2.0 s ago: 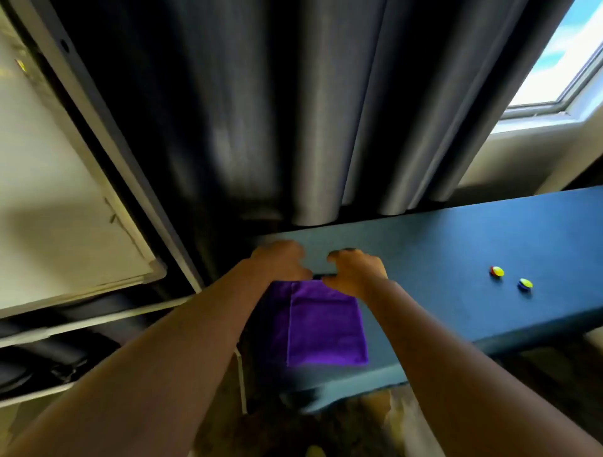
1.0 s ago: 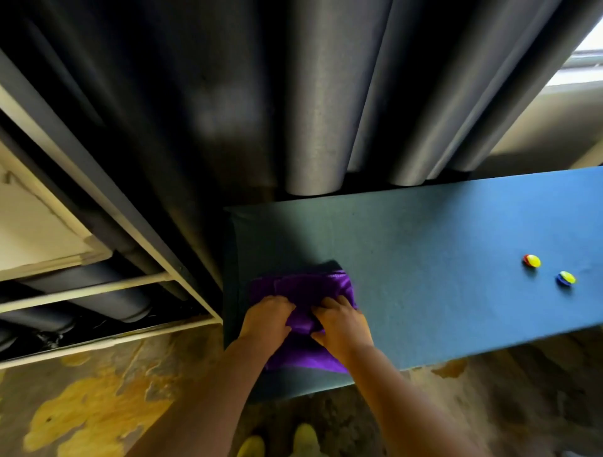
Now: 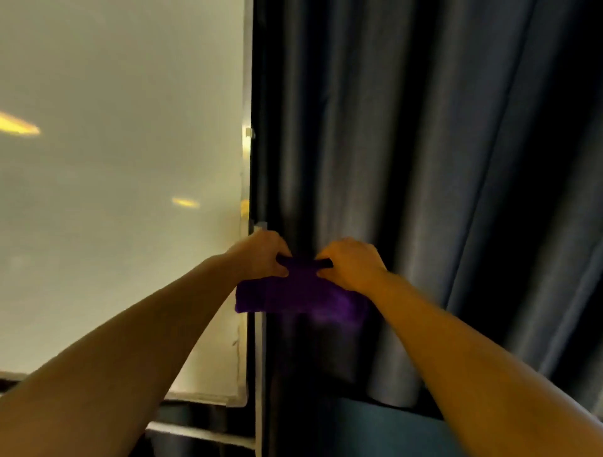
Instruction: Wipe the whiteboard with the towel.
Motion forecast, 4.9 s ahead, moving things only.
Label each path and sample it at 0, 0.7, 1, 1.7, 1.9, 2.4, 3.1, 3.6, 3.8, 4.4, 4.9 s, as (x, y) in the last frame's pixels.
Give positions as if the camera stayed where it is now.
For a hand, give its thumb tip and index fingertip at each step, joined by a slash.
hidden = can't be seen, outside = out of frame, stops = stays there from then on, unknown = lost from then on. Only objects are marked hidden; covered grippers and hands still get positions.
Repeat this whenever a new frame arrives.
purple towel: (301, 288) (235, 112) (227, 58) (211, 77) (206, 87) (207, 83) (199, 152) (210, 148) (210, 157) (208, 157) (208, 193)
left hand: (288, 272)/(290, 263) (235, 94)/(244, 87) (225, 41)/(233, 29) (217, 80)/(205, 40) (201, 64)/(188, 26) (200, 72)/(191, 38) (201, 148)/(193, 119) (197, 183)/(187, 153) (197, 184)/(186, 154) (195, 195)/(184, 168) (194, 196)/(182, 171)
right hand: (315, 269)/(310, 261) (265, 90)/(263, 90) (260, 41)/(258, 34) (226, 58)/(262, 29) (216, 70)/(251, 36) (209, 80)/(241, 52) (227, 155)/(240, 132) (230, 141)/(248, 117) (232, 154)/(249, 127) (227, 149)/(248, 122) (226, 189)/(243, 157)

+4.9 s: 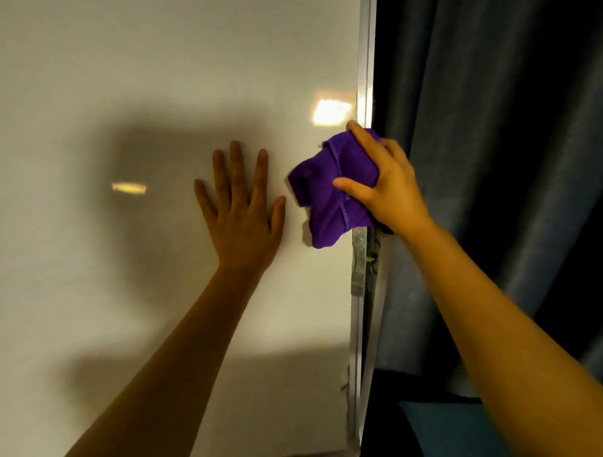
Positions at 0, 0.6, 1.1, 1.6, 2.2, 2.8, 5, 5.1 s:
purple towel: (333, 188) (355, 249) (342, 327) (342, 307) (332, 335) (337, 371) hidden (38, 455)
left hand: (279, 193)/(255, 153) (290, 209)/(264, 172) (298, 269)/(276, 233) (296, 273)/(275, 240) (293, 287)/(277, 255) (290, 362)/(275, 328) (18, 417)/outside outside
right hand: (334, 178)/(356, 125) (344, 254)/(383, 210) (328, 333)/(360, 307) (321, 303)/(351, 260) (318, 332)/(358, 302) (321, 365)/(355, 333) unknown

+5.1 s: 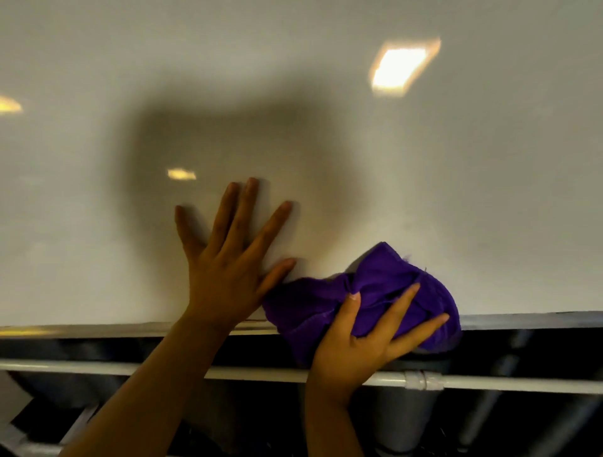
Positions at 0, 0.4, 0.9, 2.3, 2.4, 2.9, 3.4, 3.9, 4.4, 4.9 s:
purple towel: (367, 302) (343, 303) (256, 303) (20, 302) (3, 301) outside outside outside outside outside
left hand: (293, 257)/(277, 199) (218, 265)/(189, 204) (162, 264)/(143, 208) outside outside outside outside outside outside outside
right hand: (352, 293)/(412, 289) (330, 290)/(393, 293) (243, 295)/(296, 299) (8, 282)/(59, 292) outside/(42, 291) outside outside outside outside outside

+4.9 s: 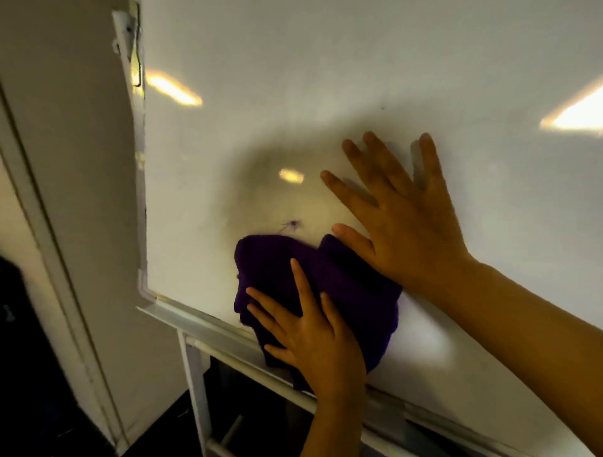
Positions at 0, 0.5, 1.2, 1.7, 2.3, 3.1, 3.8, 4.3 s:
purple towel: (318, 297) (297, 291) (229, 266) (225, 260) (205, 253) (199, 228) (196, 178) (177, 151)
left hand: (321, 286)/(284, 265) (314, 267)/(258, 263) (222, 238)/(187, 235) (226, 232)/(188, 234) (190, 228)/(164, 231) (199, 189)/(167, 175) (195, 155)/(165, 138) (151, 112)/(161, 127)
right hand: (327, 221)/(323, 164) (282, 236)/(269, 178) (231, 222)/(216, 159) (244, 182)/(227, 137) (268, 180)/(256, 143) (217, 157)/(212, 121) (187, 71)/(185, 37) (177, 76)/(181, 43)

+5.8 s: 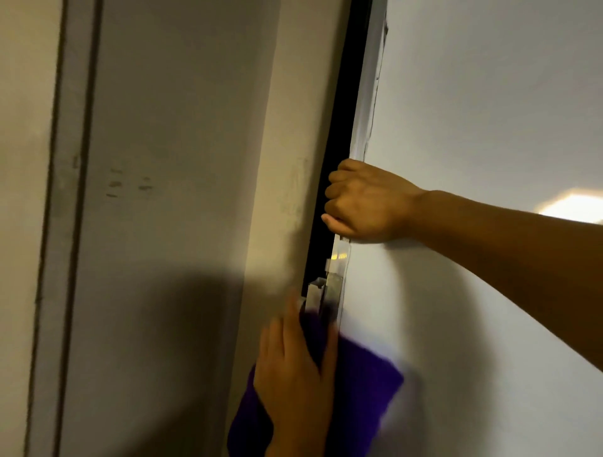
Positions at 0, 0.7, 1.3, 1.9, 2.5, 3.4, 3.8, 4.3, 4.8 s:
purple towel: (334, 391) (342, 349) (373, 292) (392, 213) (400, 170) (418, 71) (414, 42) (435, 38) (545, 23)
left hand: (337, 303)/(299, 280) (349, 273)/(349, 251) (356, 215)/(342, 217) (380, 148)/(349, 136) (384, 106)/(367, 115) outside outside outside outside
right hand: (320, 207)/(346, 210) (327, 197)/(346, 198) (327, 154)/(351, 165) (350, 97)/(354, 107) (381, 65)/(370, 65) outside outside outside outside

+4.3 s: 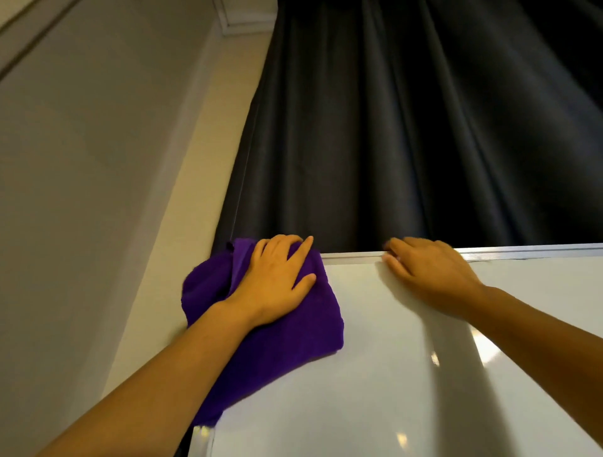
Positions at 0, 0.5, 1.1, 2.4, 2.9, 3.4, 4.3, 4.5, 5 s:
purple towel: (273, 325) (360, 319) (458, 319) outside outside outside outside outside outside
left hand: (316, 273)/(312, 233) (405, 272)/(400, 231) (511, 259)/(473, 243) outside outside outside outside outside outside
right hand: (383, 254)/(381, 248) (437, 266)/(426, 246) outside/(584, 239) outside outside outside outside outside outside

